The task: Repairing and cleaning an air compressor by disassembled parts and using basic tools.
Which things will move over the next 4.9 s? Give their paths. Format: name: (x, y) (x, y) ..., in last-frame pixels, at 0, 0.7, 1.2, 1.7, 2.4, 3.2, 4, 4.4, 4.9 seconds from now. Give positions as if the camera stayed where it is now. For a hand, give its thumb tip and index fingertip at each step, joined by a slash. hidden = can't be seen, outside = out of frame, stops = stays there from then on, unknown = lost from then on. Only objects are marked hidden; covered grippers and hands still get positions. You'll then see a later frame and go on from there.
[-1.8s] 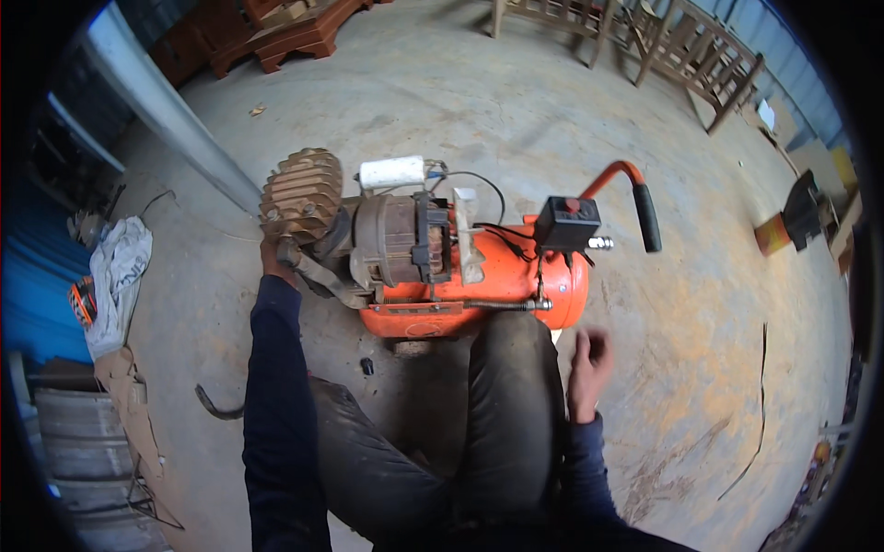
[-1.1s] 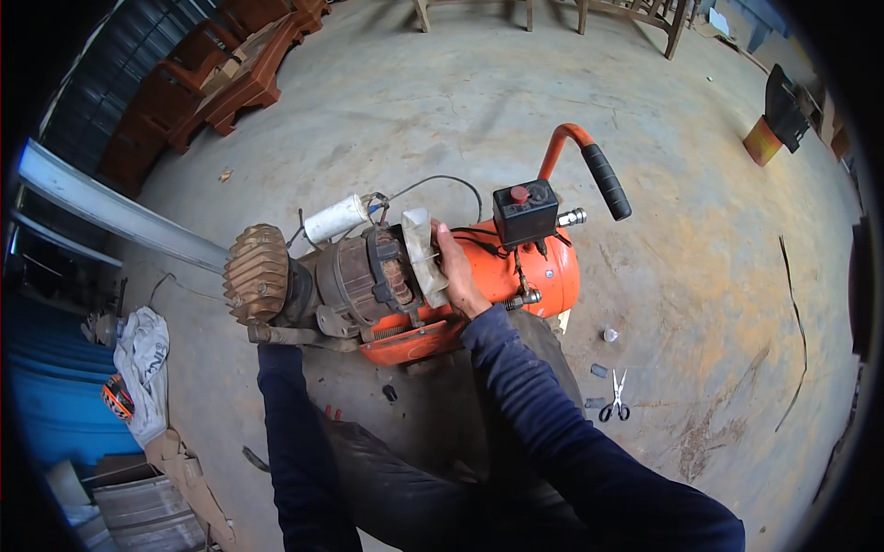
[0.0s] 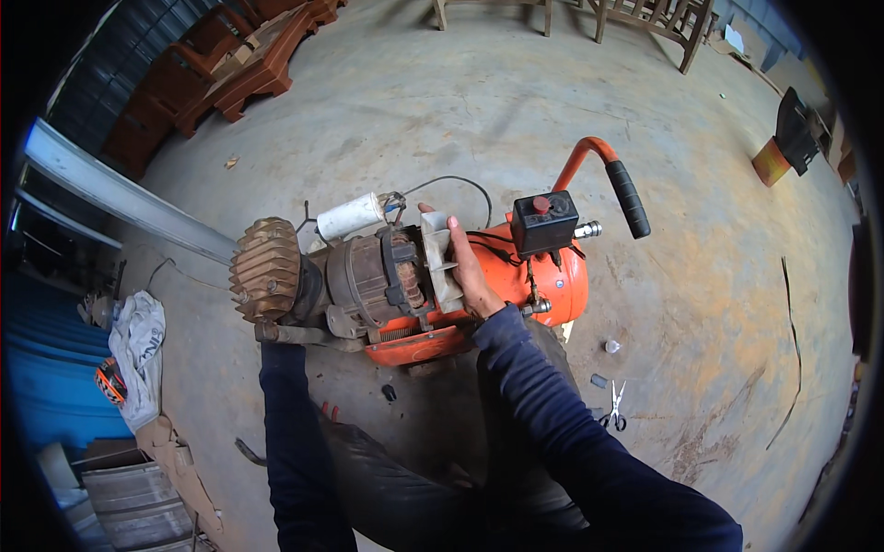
dirty white plastic cooling fan: (441, 262) (441, 264) (459, 263) (443, 262) (445, 259) (455, 266) (445, 259) stops
right hand: (449, 217)/(418, 209) (450, 224)/(421, 212) (462, 205)/(441, 227) (439, 211)/(418, 234) (449, 224)/(428, 207) (434, 208)/(405, 234) (454, 211)/(450, 202) (454, 230)/(440, 227) (446, 243)/(432, 217)

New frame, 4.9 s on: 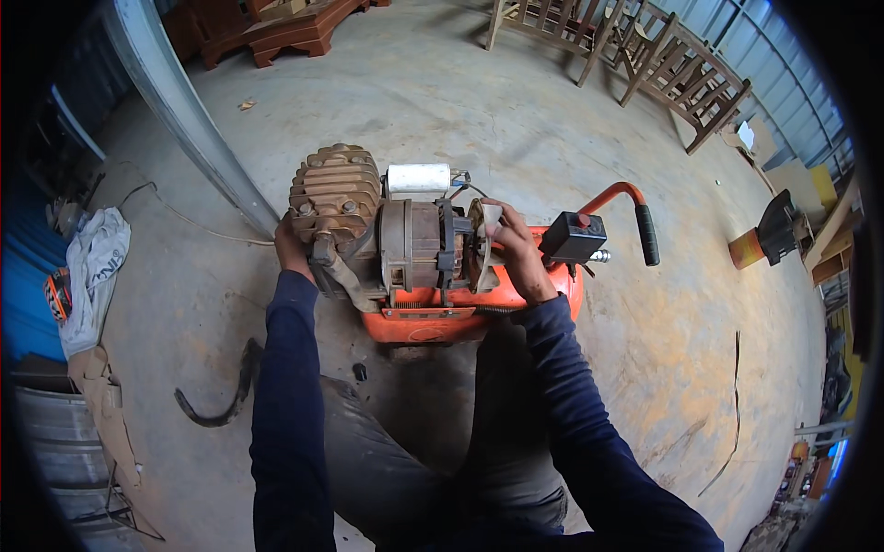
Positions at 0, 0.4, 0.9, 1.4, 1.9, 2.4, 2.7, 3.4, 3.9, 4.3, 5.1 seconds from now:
dirty white plastic cooling fan: (483, 246) (483, 244) (485, 244) (482, 243) (476, 244) (497, 249) (484, 246) (489, 246) (491, 250) (483, 246) (464, 239)
left hand: (289, 211)/(308, 195) (288, 212)/(307, 197) (290, 212)/(306, 198) (288, 212)/(305, 199) (276, 216)/(294, 202) (306, 222)/(311, 214) (291, 214)/(302, 201) (281, 212)/(301, 200) (294, 220)/(306, 213) (276, 226)/(292, 216) (272, 226)/(300, 211)
right hand: (496, 230)/(483, 206) (507, 289)/(499, 277) (501, 257)/(502, 236) (505, 234)/(494, 228) (509, 220)/(479, 218) (501, 226)/(479, 197) (508, 217)/(489, 195) (503, 230)/(485, 199) (500, 229)/(483, 229) (485, 267)/(492, 229) (459, 277)/(483, 223)

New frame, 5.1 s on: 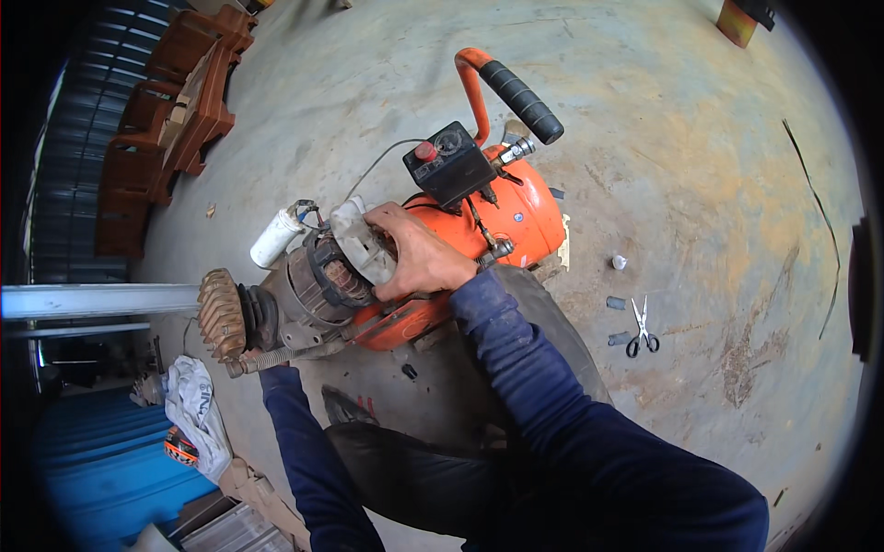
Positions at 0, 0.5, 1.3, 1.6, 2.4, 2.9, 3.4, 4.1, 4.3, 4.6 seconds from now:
dirty white plastic cooling fan: (363, 243) (373, 238) (379, 240) (386, 232) (397, 221) (374, 245) (361, 251) stops
left hand: (249, 328)/(256, 304) (247, 315)/(252, 291) (263, 298)/(266, 287) (247, 306)/(256, 287) (250, 308)/(254, 293) (252, 308)/(256, 292) (256, 303)/(259, 289) (259, 301)/(262, 287) (260, 301)/(264, 287) (242, 309)/(245, 297)
right hand: (374, 287)/(368, 216) (384, 279)/(378, 218) (366, 236)/(383, 227) (368, 229)/(389, 222) (355, 181)/(365, 192) (393, 240)/(344, 207) (426, 283)/(392, 279) (452, 288)/(441, 272) (475, 290)/(466, 278) (514, 307)/(504, 297)

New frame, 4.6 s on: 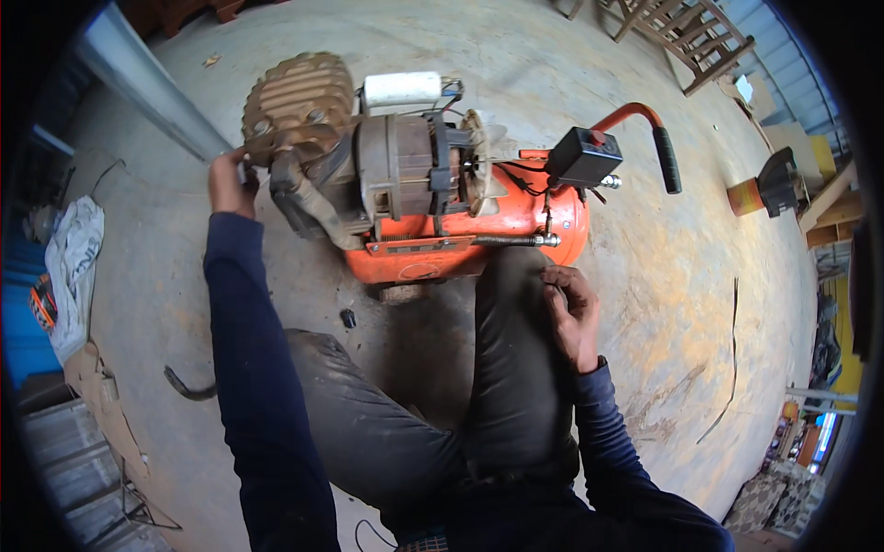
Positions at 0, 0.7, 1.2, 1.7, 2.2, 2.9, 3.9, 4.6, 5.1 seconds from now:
black-handled scissors: hidden (575, 369) (559, 370) (605, 349) (492, 251) (485, 266) (478, 207) (475, 200) (474, 194)
left hand: (236, 148)/(248, 137) (478, 157)/(501, 134) (454, 149)/(471, 131) (469, 146)/(482, 126) (482, 165)/(489, 134) (488, 130)/(471, 86) (493, 146)/(473, 109) (499, 152)/(481, 111) (496, 154)/(476, 109)
right hand: (551, 289)/(546, 277) (563, 383)/(567, 385) (546, 380)/(569, 376) (583, 352)/(583, 357) (479, 279)/(498, 279) (473, 297)/(490, 291) (479, 257)/(490, 246) (477, 234)/(483, 235) (464, 235)/(481, 222)

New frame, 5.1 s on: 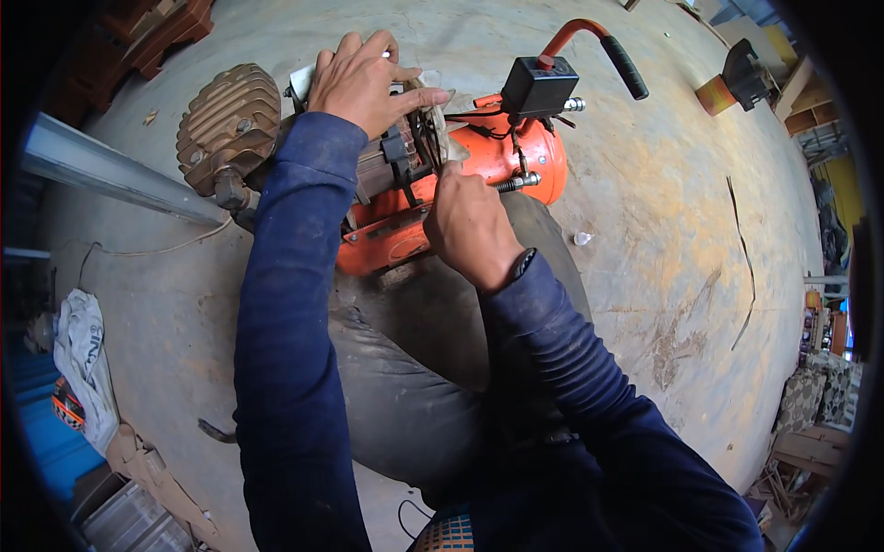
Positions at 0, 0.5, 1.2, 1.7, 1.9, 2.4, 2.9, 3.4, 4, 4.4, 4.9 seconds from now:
black-handled scissors: (432, 155) (441, 193) (443, 176) (440, 168) (435, 169) (437, 164) (497, 225) (580, 314) (632, 290) hidden hidden
left hand: (441, 107)/(408, 71) (438, 109)/(415, 68) (444, 110)/(413, 73) (442, 107)/(415, 71) (443, 107)/(413, 70) (444, 107)/(412, 72) (434, 106)/(409, 73) (408, 88)/(400, 77) (319, 47)/(301, 14) (277, 55)/(244, 69) (272, 64)/(244, 76)
right hand: (435, 198)/(448, 181) (432, 236)/(447, 197) (441, 203)/(450, 193) (419, 216)/(443, 180) (416, 222)/(441, 185) (424, 206)/(449, 167) (510, 238)/(511, 208) (580, 321)/(583, 319) (460, 185)/(489, 105) (420, 153)/(405, 70) (438, 156)/(407, 73)

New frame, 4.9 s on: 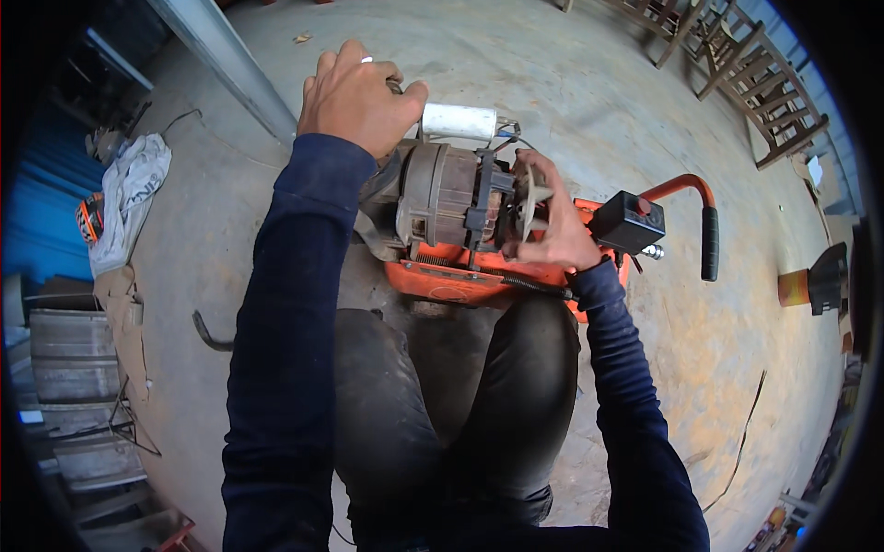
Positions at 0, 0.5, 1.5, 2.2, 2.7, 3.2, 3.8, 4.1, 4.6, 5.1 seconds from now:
dirty white plastic cooling fan: (529, 204) (526, 200) (529, 207) (535, 205) (536, 211) (553, 227) (614, 331) (661, 371) (667, 423) (660, 415)
short black rubber strip: hidden hidden hidden hidden hidden hidden (615, 355) (666, 404) (641, 449) (640, 436)
left hand: (415, 87)/(388, 80) (418, 87)/(391, 78) (401, 107)/(391, 99) (407, 99)/(401, 101) (415, 100)/(400, 95) (418, 99)/(399, 92) (417, 85)/(385, 73) (629, 251)/(633, 203) (626, 454)/(634, 450) (636, 442)/(617, 443)
right hand: (511, 238)/(524, 153) (509, 244)/(520, 156) (521, 244)/(521, 157) (525, 246)/(531, 157) (523, 248)/(529, 161) (541, 281)/(552, 191) (669, 393)/(655, 256) (697, 440)/(711, 292) (669, 514)/(746, 358) (649, 500)/(726, 363)

